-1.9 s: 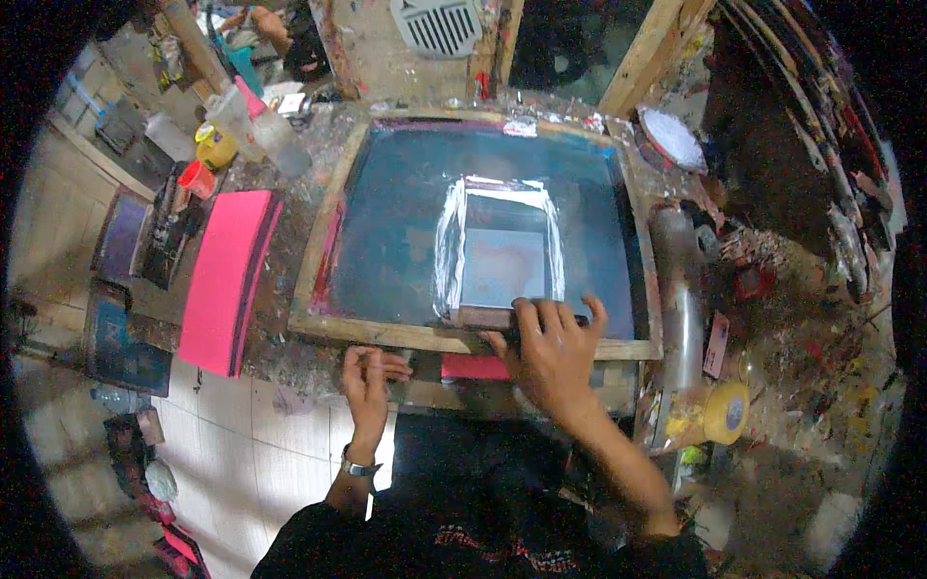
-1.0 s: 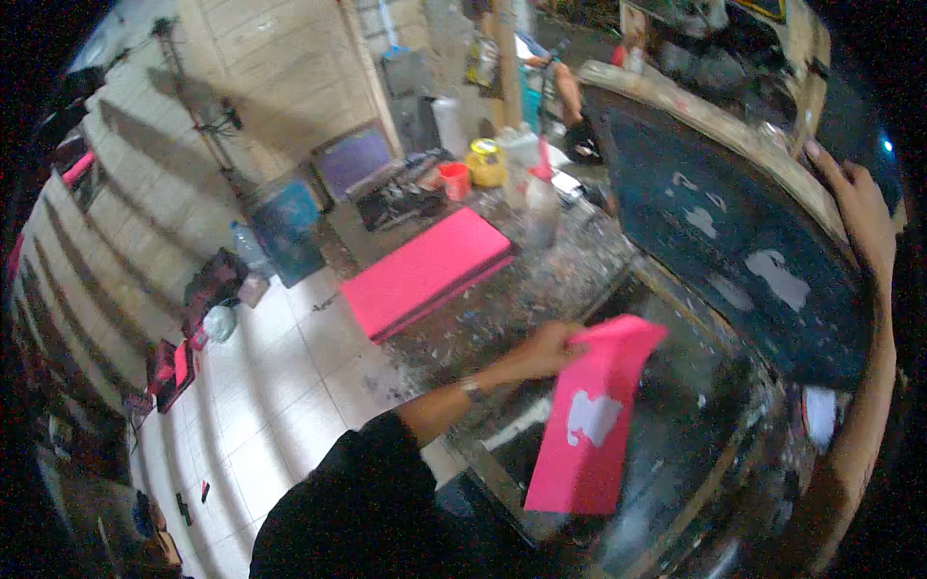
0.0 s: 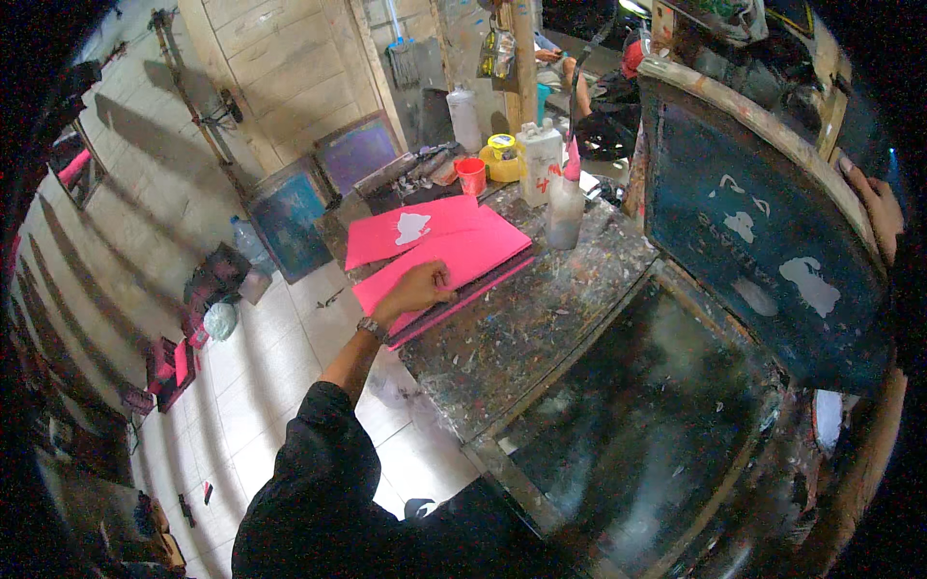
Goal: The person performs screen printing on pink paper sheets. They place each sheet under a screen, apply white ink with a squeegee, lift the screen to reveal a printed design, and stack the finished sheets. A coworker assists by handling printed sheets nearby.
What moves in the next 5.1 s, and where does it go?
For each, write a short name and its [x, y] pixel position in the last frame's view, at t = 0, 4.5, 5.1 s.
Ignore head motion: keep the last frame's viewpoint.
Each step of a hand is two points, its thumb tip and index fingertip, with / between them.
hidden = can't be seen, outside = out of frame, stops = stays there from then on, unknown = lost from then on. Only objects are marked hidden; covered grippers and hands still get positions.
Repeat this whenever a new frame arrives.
wooden screen printing frame: [760, 239] [767, 294] [650, 401]
pink paper sheet: [449, 266] [640, 446] [587, 508]
left hand: [446, 298]/[436, 282] [550, 503]/[585, 462] [521, 428]/[517, 419]
right hand: [845, 162]/[861, 183] [834, 167]/[847, 177] [625, 464]/[647, 448]

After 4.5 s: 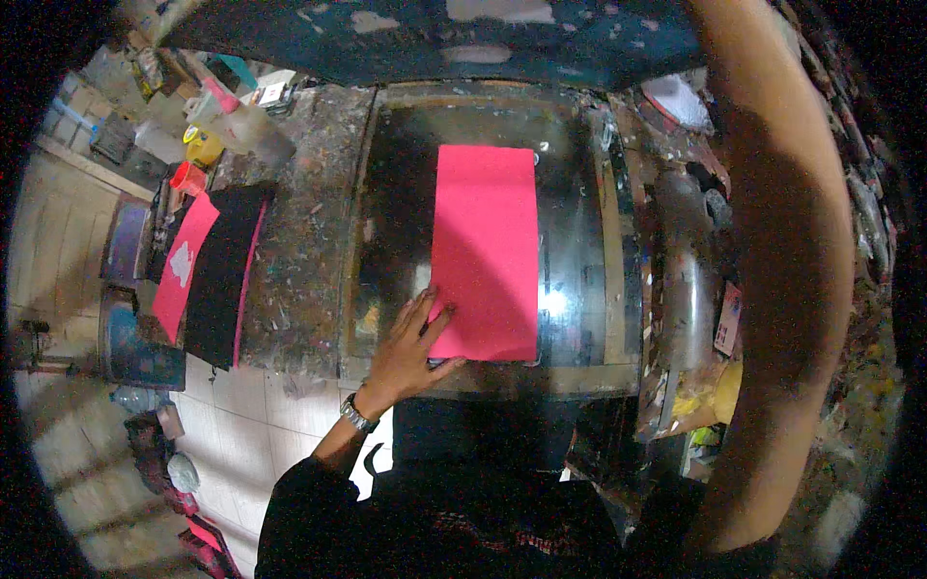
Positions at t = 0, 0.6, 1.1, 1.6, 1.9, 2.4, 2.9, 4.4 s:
wooden screen printing frame: [463, 29] [465, 206] [458, 207] [458, 211] [457, 217] [459, 212] [461, 206] [463, 204]
wooden squeegee: hidden [487, 262] [486, 179] [498, 188] [499, 283] [492, 197] [487, 241] [484, 288]
pink paper sheet: [485, 252] [468, 350] stops
left hand: [459, 360]/[449, 305] [376, 324]/[373, 318] [380, 329]/[379, 324] [383, 327]/[380, 320] [391, 332]/[386, 324] [384, 323]/[384, 317] [385, 326]/[384, 320] [370, 329]/[366, 324]
right hand: outside [479, 280]/[490, 249] [480, 199]/[486, 181] [502, 204]/[517, 179] [483, 302]/[517, 276] [471, 223]/[490, 190] [491, 247]/[490, 227] [478, 298]/[501, 273]

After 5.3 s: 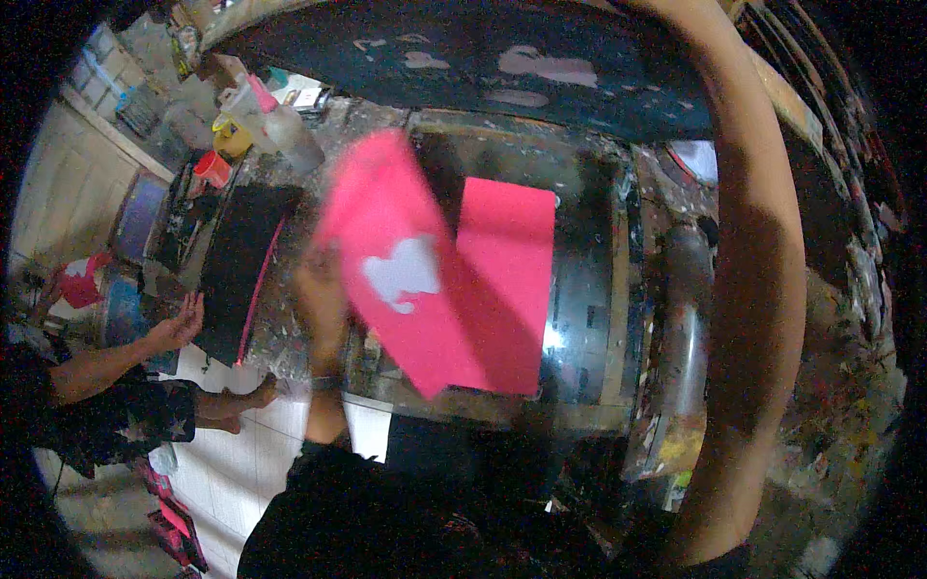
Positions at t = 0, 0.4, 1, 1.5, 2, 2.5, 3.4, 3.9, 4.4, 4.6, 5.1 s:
wooden screen printing frame: [500, 65] [493, 50] [532, 46] [483, 239] [478, 241] [481, 242] [463, 164] [503, 47] [488, 38] [494, 26] [466, 172]
wooden squeegee: hidden hidden hidden [496, 284] [519, 208] [504, 177] [539, 115] hidden hidden hidden [529, 135]
pink paper sheet: [394, 263] [243, 273] [243, 273] [243, 273] hidden hidden hidden hidden hidden hidden hidden
pink paper sheet: [504, 287] [504, 287] [513, 283] [479, 381] [479, 381] [479, 381] [479, 381] [419, 267] [234, 264] stops
pink paper sheet: hidden hidden hidden hidden hidden hidden hidden [509, 287] [490, 284] [497, 285] [487, 315]
left hand: [334, 242]/[331, 230] [429, 362]/[420, 299] [472, 379]/[480, 321] [380, 341]/[379, 333] [390, 356]/[383, 343] [389, 364]/[388, 350] [369, 231]/[350, 213] [366, 238]/[354, 220] [461, 391]/[462, 332] [469, 392]/[472, 340] [397, 311]/[363, 251]
right hand: outside outside outside [482, 304]/[501, 279] [515, 227]/[518, 206] [497, 192]/[508, 171] [500, 144]/[578, 121] outside outside outside [489, 154]/[562, 135]

